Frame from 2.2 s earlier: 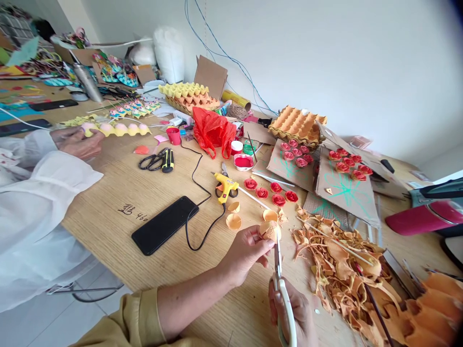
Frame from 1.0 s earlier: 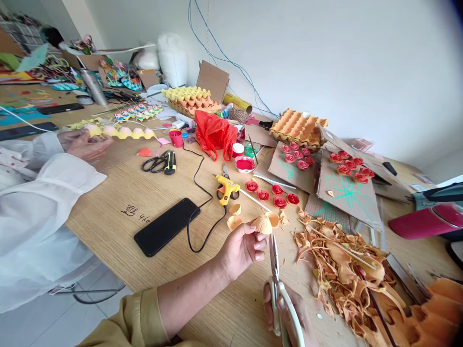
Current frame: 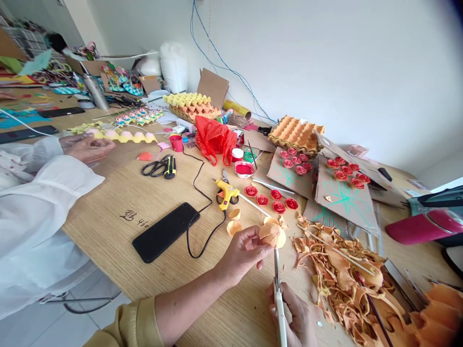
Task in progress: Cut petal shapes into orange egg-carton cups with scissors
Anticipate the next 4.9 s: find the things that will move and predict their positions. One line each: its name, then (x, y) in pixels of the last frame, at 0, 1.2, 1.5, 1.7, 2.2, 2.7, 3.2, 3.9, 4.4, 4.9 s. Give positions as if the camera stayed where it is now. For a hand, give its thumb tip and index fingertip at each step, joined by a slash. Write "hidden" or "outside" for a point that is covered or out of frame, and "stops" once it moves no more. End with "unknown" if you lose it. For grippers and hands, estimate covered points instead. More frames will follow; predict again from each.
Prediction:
orange egg-carton cup: (273, 235) (276, 240) (277, 241) (277, 242) (278, 243) (277, 242) (273, 237) (268, 236) (273, 237) (275, 240)
left hand: (276, 247)/(269, 245) (278, 250)/(274, 250) (280, 251)/(275, 251) (282, 253)/(275, 253) (283, 253)/(275, 251) (283, 252)/(275, 251) (280, 248)/(273, 248) (261, 233)/(267, 235) (276, 248)/(272, 244) (279, 251)/(275, 247)
right hand: (268, 305)/(269, 305) (275, 304)/(269, 303) (273, 305)/(268, 303) (274, 304)/(268, 303) (275, 304)/(269, 308) (274, 303)/(270, 312) (273, 301)/(273, 314) (273, 307)/(266, 311) (267, 301)/(269, 303) (269, 302)/(266, 302)

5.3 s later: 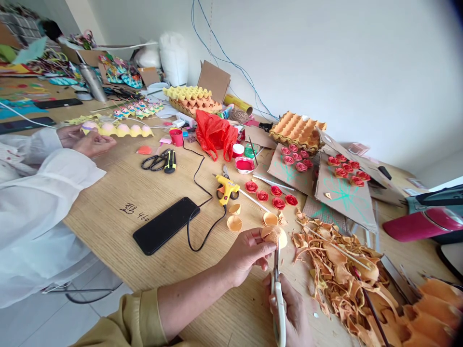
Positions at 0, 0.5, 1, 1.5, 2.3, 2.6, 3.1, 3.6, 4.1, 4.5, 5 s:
white-handled scissors: (277, 280) (278, 279) (273, 280) (292, 281) (289, 281) (295, 279) stops
orange egg-carton cup: (276, 236) (275, 236) (270, 227) (247, 204) (258, 232) stops
left hand: (281, 246)/(277, 243) (282, 246)/(278, 242) (275, 236)/(270, 234) (242, 211)/(242, 214) (251, 238)/(255, 235) (239, 229)/(242, 222) (232, 229)/(233, 231) (238, 233)/(239, 232) (231, 213)/(233, 215) (229, 212)/(232, 214) (238, 231)/(239, 230)
right hand: (269, 295)/(265, 296) (269, 296)/(266, 300) (266, 293)/(268, 303) (282, 293)/(278, 296) (280, 291)/(278, 301) (285, 290)/(279, 293) (282, 291)/(278, 294) (281, 292)/(277, 293) (283, 292)/(278, 295) stops

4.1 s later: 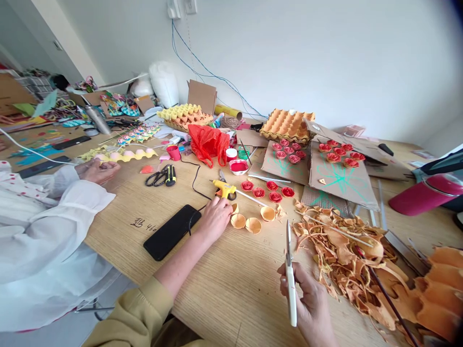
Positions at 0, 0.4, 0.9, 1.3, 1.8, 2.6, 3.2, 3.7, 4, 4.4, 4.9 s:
white-handled scissors: (289, 266) (289, 266) (291, 265) (296, 265) (294, 265) (298, 253) (290, 247) (286, 248) (289, 249) (284, 251) (281, 254)
orange egg-carton cup: (234, 208) (234, 208) (234, 208) (234, 208) (234, 208) (234, 208) (232, 208) (242, 212) (268, 237) (265, 236) (265, 240)
left hand: (230, 213)/(232, 215) (227, 213)/(231, 214) (238, 229)/(238, 228) (256, 237)/(258, 218) (256, 230)/(255, 216) (227, 209)/(229, 209) (228, 215)/(233, 213) (240, 215)/(239, 216) (270, 243)/(264, 241) (267, 240)/(264, 237) (270, 243)/(262, 241)
right hand: (282, 277)/(278, 281) (282, 277)/(279, 282) (284, 278)/(281, 281) (287, 276)/(284, 281) (287, 276)/(284, 281) (288, 266)/(286, 263) (283, 261)/(287, 266) (282, 263)/(286, 264) (286, 266)/(289, 267) (281, 268)/(286, 268) (281, 272)/(286, 266)

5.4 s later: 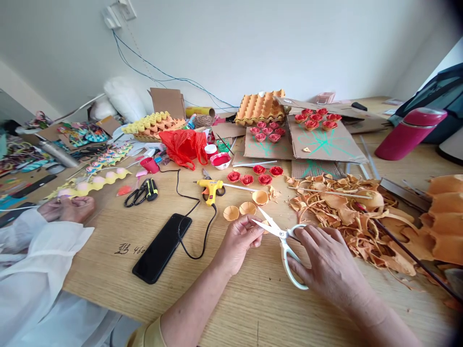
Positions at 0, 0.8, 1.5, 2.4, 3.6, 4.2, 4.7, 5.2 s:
white-handled scissors: (283, 235) (283, 238) (284, 241) (284, 244) (284, 247) (294, 236) (300, 230) (306, 231)
orange egg-carton cup: (265, 227) (274, 229) (275, 231) (275, 234) (265, 232) (269, 238) (274, 244) (279, 248)
left hand: (268, 228)/(264, 227) (274, 235)/(270, 231) (273, 234)/(271, 233) (277, 238)/(274, 241) (269, 237)/(254, 220) (272, 239)/(264, 218) (277, 244)/(270, 238) (291, 260)/(283, 247)
right hand: (287, 252)/(290, 241) (287, 259)/(288, 243) (286, 264)/(290, 251) (286, 269)/(291, 253) (289, 268)/(301, 270) (295, 251)/(305, 260) (290, 249)/(294, 248) (288, 253)/(289, 241)

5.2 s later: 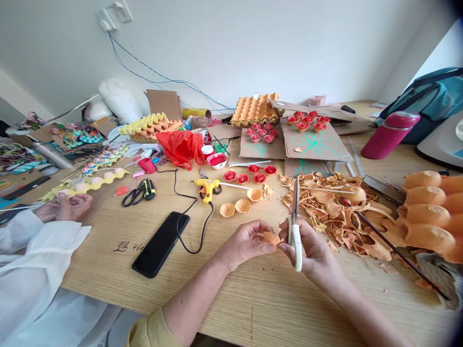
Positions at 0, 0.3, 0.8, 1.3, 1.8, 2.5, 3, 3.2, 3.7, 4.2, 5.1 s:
white-handled scissors: (295, 224) (297, 222) (292, 221) (294, 221) (303, 217) (306, 213) (287, 234) (286, 234) (282, 243) (279, 246) (302, 215)
orange egg-carton cup: (271, 239) (262, 229) (270, 244) (272, 242) (275, 236) (271, 237) (261, 223) (262, 224) (257, 225) (249, 217) (274, 236)
left hand: (281, 248)/(275, 239) (269, 235)/(262, 232) (275, 247)/(270, 240) (279, 251)/(275, 230) (278, 251)/(277, 222) (268, 234)/(268, 231) (257, 224)/(257, 217) (257, 225)/(257, 219) (253, 222)/(254, 211) (245, 216)/(244, 207) (278, 244)/(276, 220)
right hand: (279, 244)/(280, 233) (288, 236)/(287, 235) (281, 243)/(279, 233) (277, 246)/(281, 233) (283, 238)/(287, 228) (288, 231)/(290, 222) (295, 232)/(286, 258) (293, 235)/(284, 260) (280, 256)/(288, 268) (276, 260)/(287, 272) (281, 236)/(285, 229)

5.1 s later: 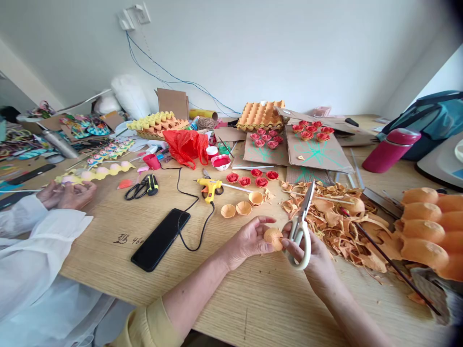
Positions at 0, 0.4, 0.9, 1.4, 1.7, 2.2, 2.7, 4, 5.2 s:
white-handled scissors: (302, 221) (309, 224) (285, 236) (278, 239) (279, 240) (280, 243) (280, 242) (280, 245) (299, 225)
orange egg-carton cup: (273, 239) (277, 234) (258, 218) (256, 218) (259, 220) (262, 222) (261, 223) (256, 217) (265, 234)
left hand: (277, 247)/(276, 224) (280, 245)/(283, 238) (259, 224)/(256, 224) (260, 226)/(258, 223) (265, 230)/(264, 225) (270, 234)/(272, 232) (269, 234)/(269, 236) (260, 224)/(260, 222) (270, 233)/(263, 230)
right hand: (280, 240)/(284, 233) (282, 239)/(290, 233) (278, 249)/(288, 254) (274, 253)/(280, 254) (275, 253)/(280, 252) (277, 258)/(274, 253) (276, 258)/(275, 256) (276, 257)/(280, 262) (288, 238)/(291, 238)

